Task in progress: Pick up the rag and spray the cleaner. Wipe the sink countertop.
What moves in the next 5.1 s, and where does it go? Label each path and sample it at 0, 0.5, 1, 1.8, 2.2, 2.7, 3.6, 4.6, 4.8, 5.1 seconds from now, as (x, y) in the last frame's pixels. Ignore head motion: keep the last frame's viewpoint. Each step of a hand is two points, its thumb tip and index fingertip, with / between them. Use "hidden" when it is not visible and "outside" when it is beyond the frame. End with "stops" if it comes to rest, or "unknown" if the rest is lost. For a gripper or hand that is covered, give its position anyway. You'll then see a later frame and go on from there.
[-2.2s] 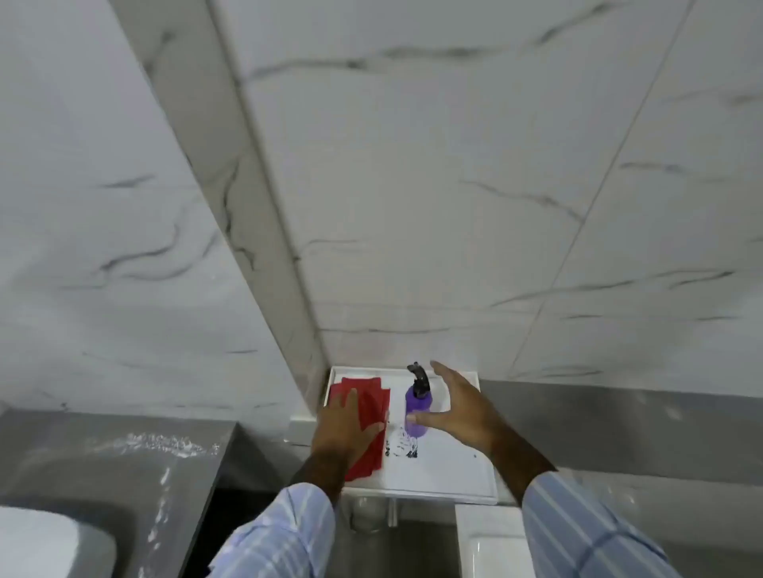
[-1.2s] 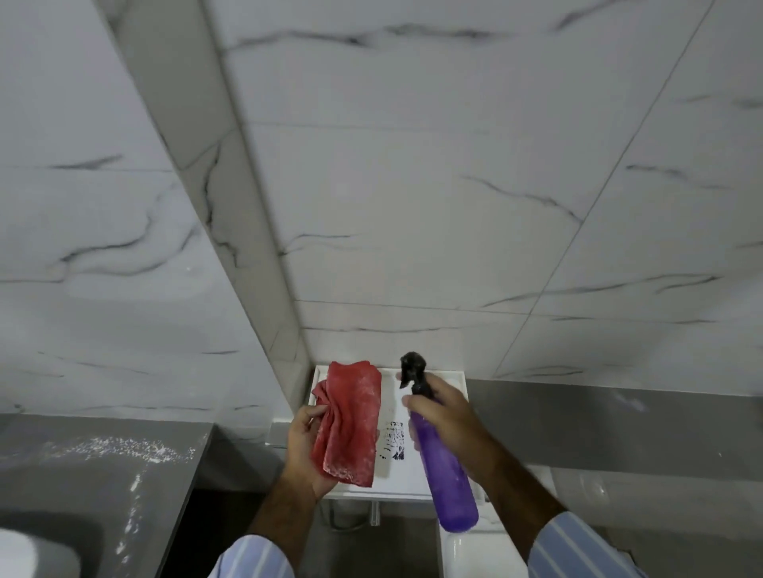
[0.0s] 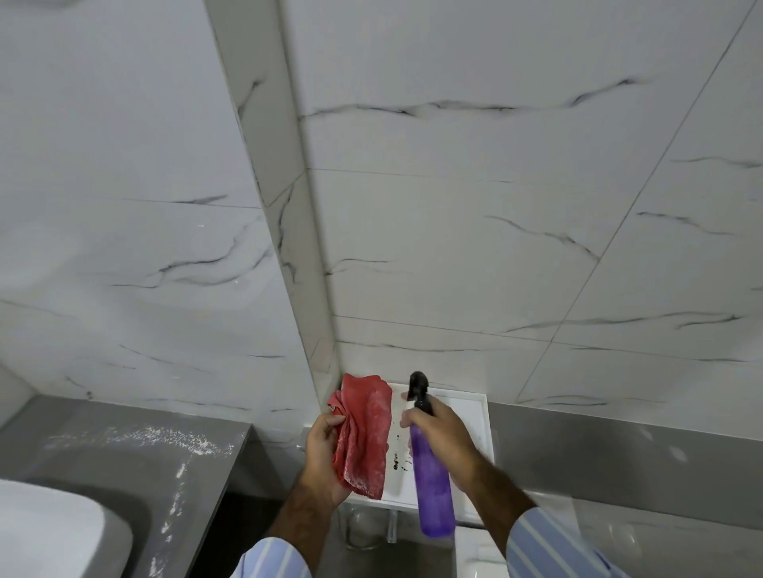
red rag: (362, 435) (348, 465) (325, 521) (70, 427) (64, 452) (78, 456) (171, 431) (173, 448) (222, 457) (191, 480)
purple spray bottle: (430, 465) (433, 413) (433, 420) hidden hidden hidden hidden hidden hidden hidden
left hand: (350, 420)/(373, 414) (332, 452)/(359, 447) (318, 551)/(335, 513) (26, 426)/(30, 422) (16, 467)/(20, 463) outside outside outside (15, 538)/outside outside
right hand: (405, 418)/(400, 417) (425, 398)/(427, 375) (363, 458)/(352, 474) (112, 428)/(112, 413) (93, 458)/(82, 456) (36, 509)/(12, 493) (144, 451)/(144, 428) (145, 468)/(142, 439) (201, 472)/(206, 444) (158, 506)/(158, 474)

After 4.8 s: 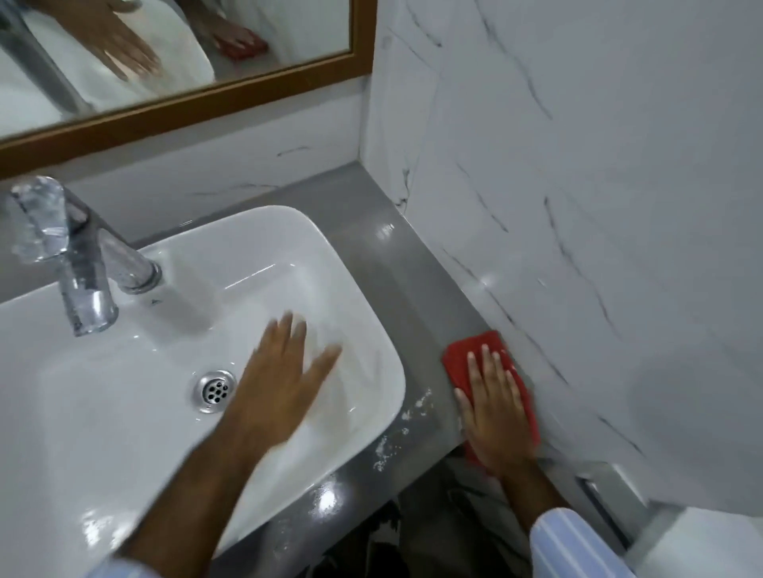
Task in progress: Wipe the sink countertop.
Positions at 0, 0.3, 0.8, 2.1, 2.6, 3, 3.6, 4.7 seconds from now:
red rag: (490, 396) (455, 395) (432, 409) outside outside outside outside outside
left hand: (334, 343)/(301, 315) (202, 527)/(183, 462) outside/(87, 544) outside/(73, 527) outside outside unknown
right hand: (463, 392)/(477, 360) (413, 389)/(426, 352) (405, 399)/(424, 354) outside/(181, 570) outside outside outside outside

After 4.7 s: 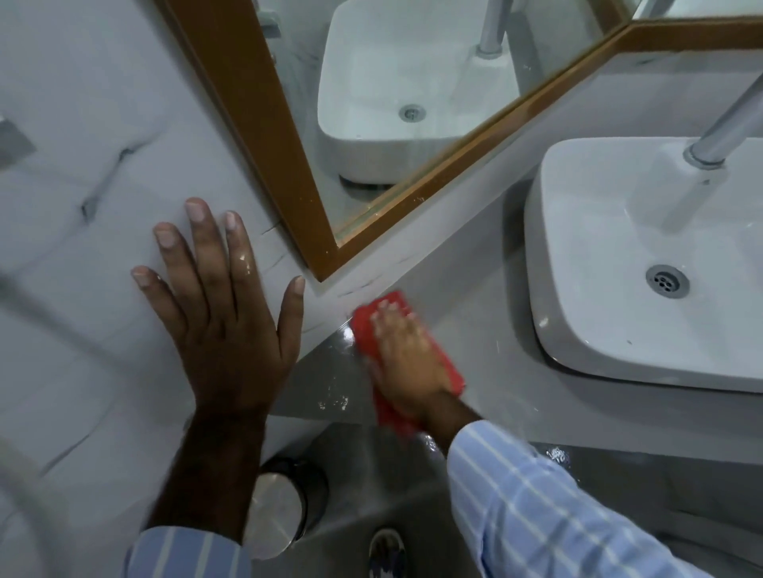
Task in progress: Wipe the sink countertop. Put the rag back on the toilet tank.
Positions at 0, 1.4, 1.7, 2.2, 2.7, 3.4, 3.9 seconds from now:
red rag: (403, 360) (416, 386) (553, 405) (476, 411) (480, 432) outside outside
left hand: (289, 275)/(218, 218) (274, 283)/(202, 228) (273, 288)/(205, 233) (452, 392)/(427, 357) (454, 411)/(441, 402) outside outside
right hand: (367, 354)/(382, 312) (387, 400)/(401, 354) (529, 402)/(554, 369) (518, 450)/(537, 441) (520, 476)/(520, 462) outside outside

